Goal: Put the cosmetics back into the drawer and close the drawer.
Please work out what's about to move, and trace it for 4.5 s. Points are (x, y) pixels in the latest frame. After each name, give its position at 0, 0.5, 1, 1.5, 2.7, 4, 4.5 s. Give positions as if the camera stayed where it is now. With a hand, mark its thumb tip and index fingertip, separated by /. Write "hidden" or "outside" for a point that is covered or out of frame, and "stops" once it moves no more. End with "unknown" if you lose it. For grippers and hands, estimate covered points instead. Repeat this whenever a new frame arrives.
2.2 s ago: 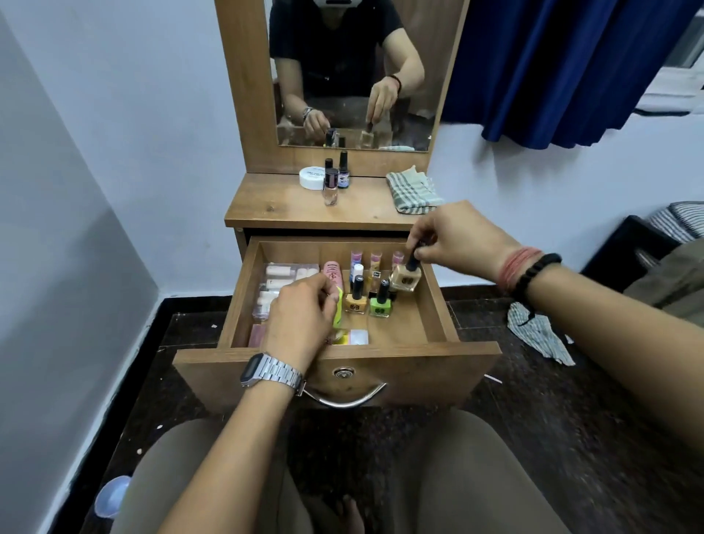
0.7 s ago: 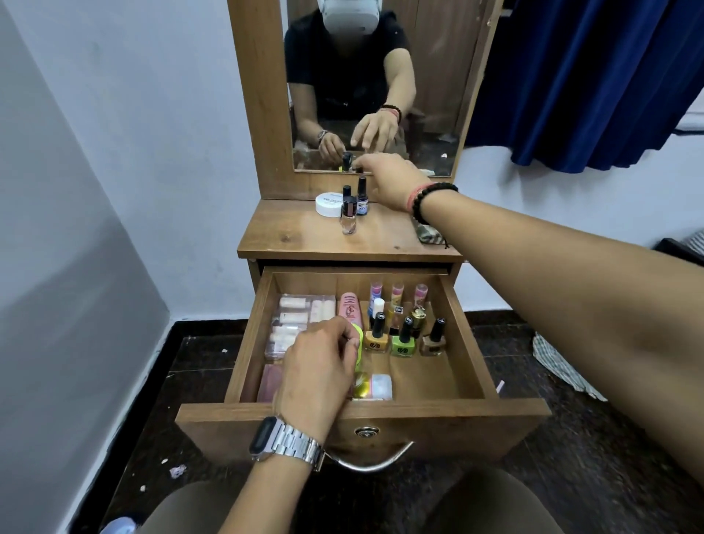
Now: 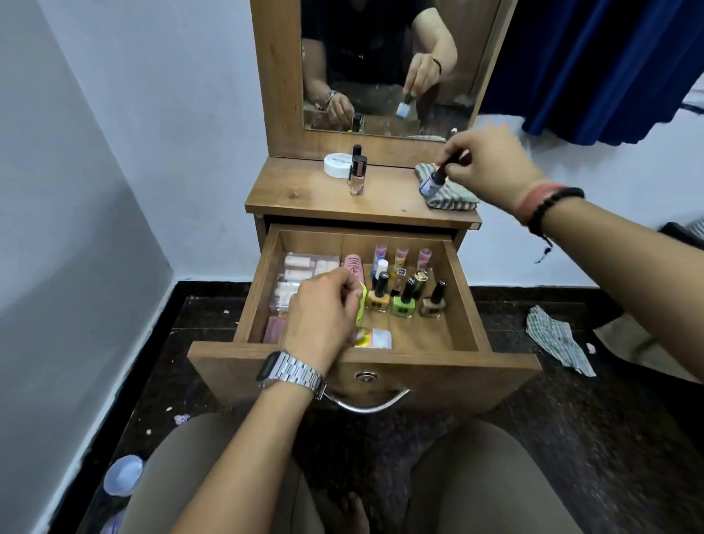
dark nail polish bottle with blue-white label: (433, 182) (382, 309) (376, 313) stops
dark maroon nail polish bottle: (355, 155) (355, 155) (355, 155) (355, 155) (406, 281) (401, 321) (402, 320)
right hand: (455, 165)/(442, 165) (393, 294)/(378, 295) (383, 295)/(379, 293) (371, 124)/(360, 128) (422, 258)/(403, 251) (424, 298)/(394, 299) (375, 173)/(365, 169)

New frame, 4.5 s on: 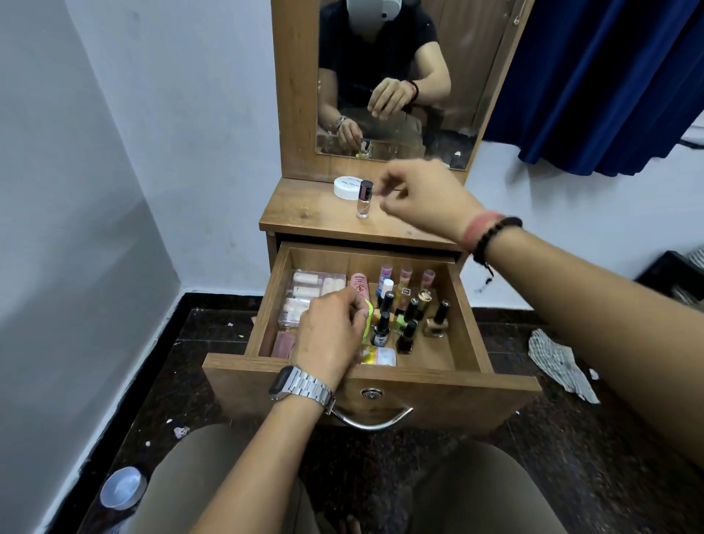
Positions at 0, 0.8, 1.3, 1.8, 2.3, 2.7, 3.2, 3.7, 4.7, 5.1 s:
clear pink nail polish bottle with black cap: (364, 200) (362, 204) (416, 263) (437, 336) (430, 339) stops
round white jar: (348, 187) (348, 187) (348, 187) (348, 187) (348, 187) (348, 187) (346, 187) (354, 188) (429, 357) (431, 360)
right hand: (384, 200)/(375, 195) (354, 210)/(368, 196) (422, 262)/(419, 255) (442, 332)/(434, 318) (446, 325)/(425, 315) (405, 237)/(400, 225) (337, 193)/(365, 176) (345, 197)/(358, 165) (444, 357)/(403, 337) (442, 344)/(401, 341)

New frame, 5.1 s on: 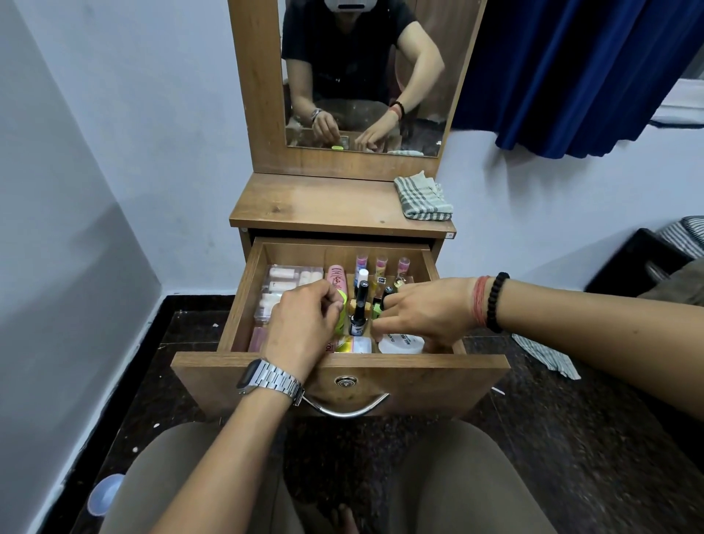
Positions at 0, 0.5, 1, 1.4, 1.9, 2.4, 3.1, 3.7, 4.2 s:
round white jar: (401, 345) (407, 351) (426, 350) (426, 350) (426, 350) hidden hidden hidden hidden
wooden drawer with metal handle: (344, 355) (344, 355) (344, 355) (347, 355) (343, 335) (345, 296) (343, 271) (344, 260) (344, 257)
left hand: (336, 299)/(339, 301) (336, 300)/(339, 302) (348, 305)/(349, 306) (320, 361)/(314, 337) (299, 340)/(263, 274) (304, 290)/(275, 219) (298, 254)/(291, 217) (297, 239)/(289, 208) (291, 228)/(290, 203)
right hand: (416, 329)/(376, 329) (397, 340)/(374, 346) (410, 329)/(390, 320) (434, 363)/(393, 342) (428, 347)/(407, 284) (417, 305)/(415, 226) (422, 245)/(405, 224) (420, 225)/(405, 215) (419, 230)/(404, 217)

